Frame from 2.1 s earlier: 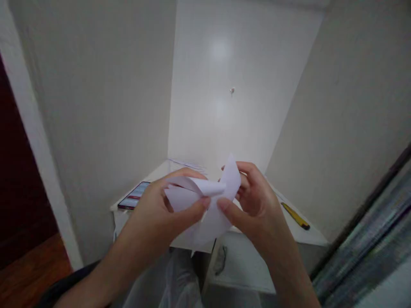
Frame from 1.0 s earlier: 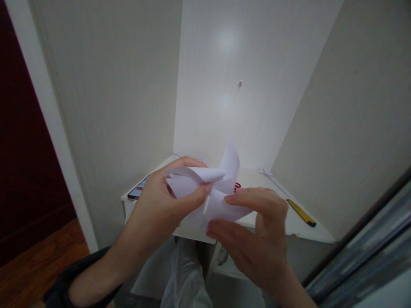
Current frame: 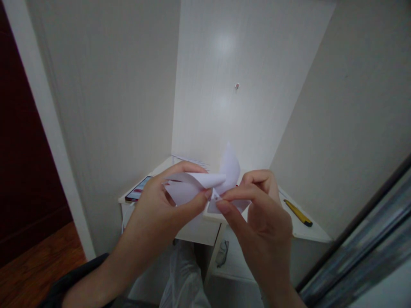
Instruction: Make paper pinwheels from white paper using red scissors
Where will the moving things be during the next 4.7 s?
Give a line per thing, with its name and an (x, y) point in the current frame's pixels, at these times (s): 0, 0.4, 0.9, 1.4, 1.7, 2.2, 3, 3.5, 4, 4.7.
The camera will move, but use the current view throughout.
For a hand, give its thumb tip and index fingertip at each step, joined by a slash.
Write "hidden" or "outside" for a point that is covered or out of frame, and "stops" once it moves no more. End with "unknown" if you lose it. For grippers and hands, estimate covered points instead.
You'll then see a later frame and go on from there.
left hand: (212, 189)/(206, 183) (210, 188)/(208, 184) (212, 189)/(208, 183) (214, 191)/(209, 182) (214, 193)/(206, 181) (211, 193)/(209, 186) (212, 191)/(206, 179) (194, 184)/(197, 175) (191, 186)/(185, 182) (186, 202)/(201, 206)
right hand: (221, 195)/(220, 205) (219, 190)/(221, 197) (218, 192)/(226, 196) (219, 197)/(225, 195) (221, 196)/(225, 176) (217, 194)/(213, 190) (217, 194)/(218, 194) (225, 187)/(226, 191) stops

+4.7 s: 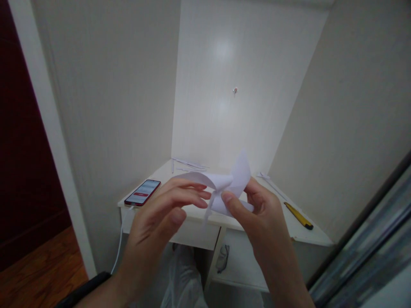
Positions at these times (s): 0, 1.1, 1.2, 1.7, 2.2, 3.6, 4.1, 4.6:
white paper pinwheel: (218, 189) (219, 193) (220, 194) (220, 192) (219, 192) (216, 194) (210, 191) (190, 169)
left hand: (187, 205)/(201, 209) (240, 217)/(218, 183) (243, 222)/(220, 185) (225, 200)/(223, 181) (221, 197)/(223, 188) (221, 199)/(218, 195) (211, 195)/(214, 195) (193, 168)/(192, 170)
right hand: (223, 192)/(226, 196) (218, 198)/(220, 197) (219, 199)/(221, 197) (220, 197)/(222, 200) (219, 198)/(219, 199) (217, 197)/(214, 194) (212, 193)/(208, 190) (209, 164)/(206, 168)

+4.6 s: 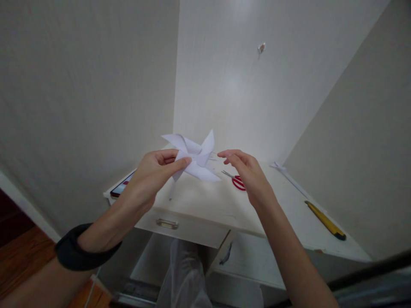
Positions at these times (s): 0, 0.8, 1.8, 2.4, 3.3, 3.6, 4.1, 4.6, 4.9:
white paper pinwheel: (194, 159) (190, 168) (199, 189) (205, 190) (229, 206) (228, 205) (229, 209) (225, 211) (227, 212)
cotton swab: hidden hidden hidden hidden (271, 239) (259, 237) (241, 239) (234, 242) (229, 220)
left hand: (198, 159)/(197, 161) (191, 171)/(188, 176) (201, 196)/(196, 195) (209, 190)/(208, 188) (236, 211)/(236, 205) (230, 208)/(229, 203) (217, 213)/(238, 217) (219, 211)/(228, 220) (224, 213)/(231, 217)
right hand: (223, 152)/(216, 157) (215, 173)/(216, 169) (214, 174)/(216, 169) (215, 165)/(216, 160) unknown

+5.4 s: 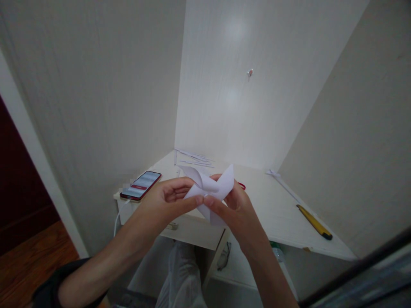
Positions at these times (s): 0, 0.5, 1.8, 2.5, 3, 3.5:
white paper pinwheel: (207, 192) (199, 188) (172, 178) (183, 194) (197, 254) (203, 249)
cotton swab: hidden hidden hidden (179, 197) (203, 219) (205, 222)
rolled white paper stick: (196, 160) (196, 160) hidden (245, 161) (271, 214) (261, 229)
left hand: (210, 194)/(213, 187) (197, 189)/(200, 185) (169, 178)/(174, 174) (181, 196)/(185, 185) (197, 243)/(203, 246) (186, 242)/(204, 246)

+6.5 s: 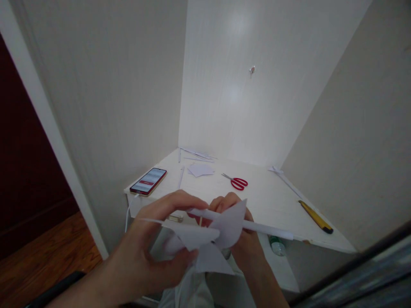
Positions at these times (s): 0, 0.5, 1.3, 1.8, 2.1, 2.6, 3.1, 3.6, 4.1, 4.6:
white paper pinwheel: (202, 237) (194, 198) (198, 197) (211, 212) (218, 214) (216, 216) (208, 220) (202, 213) (199, 214) (183, 194)
cotton swab: (200, 222) hidden hidden (200, 202) (198, 200) (193, 196) hidden hidden hidden (187, 194)
rolled white paper stick: (244, 224) (222, 210) hidden hidden hidden (172, 238) (177, 240) (169, 271) (174, 270) (200, 252)
left hand: (188, 241)/(203, 211) (191, 199)/(191, 188) (194, 197)/(190, 211) (198, 207)/(203, 204) (196, 204)/(208, 206) (196, 211)/(199, 209) (197, 214)/(192, 216) (191, 204)/(193, 211) (188, 207)/(192, 212) (175, 191)/(181, 192)
right hand: (224, 227)/(221, 216) (208, 251)/(212, 262) (203, 206)/(201, 211) (216, 206)/(216, 208) (215, 205)/(209, 210) (213, 206)/(213, 217) (210, 212)/(212, 217) (211, 208)/(209, 217) (210, 211)/(204, 213) (189, 262)/(185, 255)

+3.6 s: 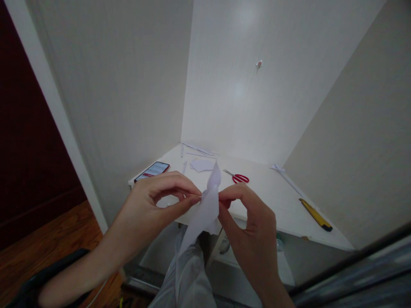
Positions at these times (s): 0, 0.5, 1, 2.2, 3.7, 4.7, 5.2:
white paper pinwheel: (209, 204) (206, 205) (190, 186) (195, 182) (238, 228) (221, 256) (230, 272)
cotton swab: hidden hidden (193, 186) (197, 181) (238, 227) (220, 255) (230, 272)
rolled white paper stick: (179, 255) (183, 255) (206, 241) (202, 218) (208, 286) outside outside
left hand: (199, 195)/(201, 201) (195, 198)/(199, 202) (181, 183)/(187, 184) (190, 182)/(190, 185) (235, 226)/(234, 227) unknown
right hand: (217, 200)/(215, 207) (216, 203)/(211, 204) (195, 249)/(191, 243) (198, 223)/(187, 229) (238, 235)/(239, 230) (225, 258)/(222, 249) (227, 262)/(227, 265)

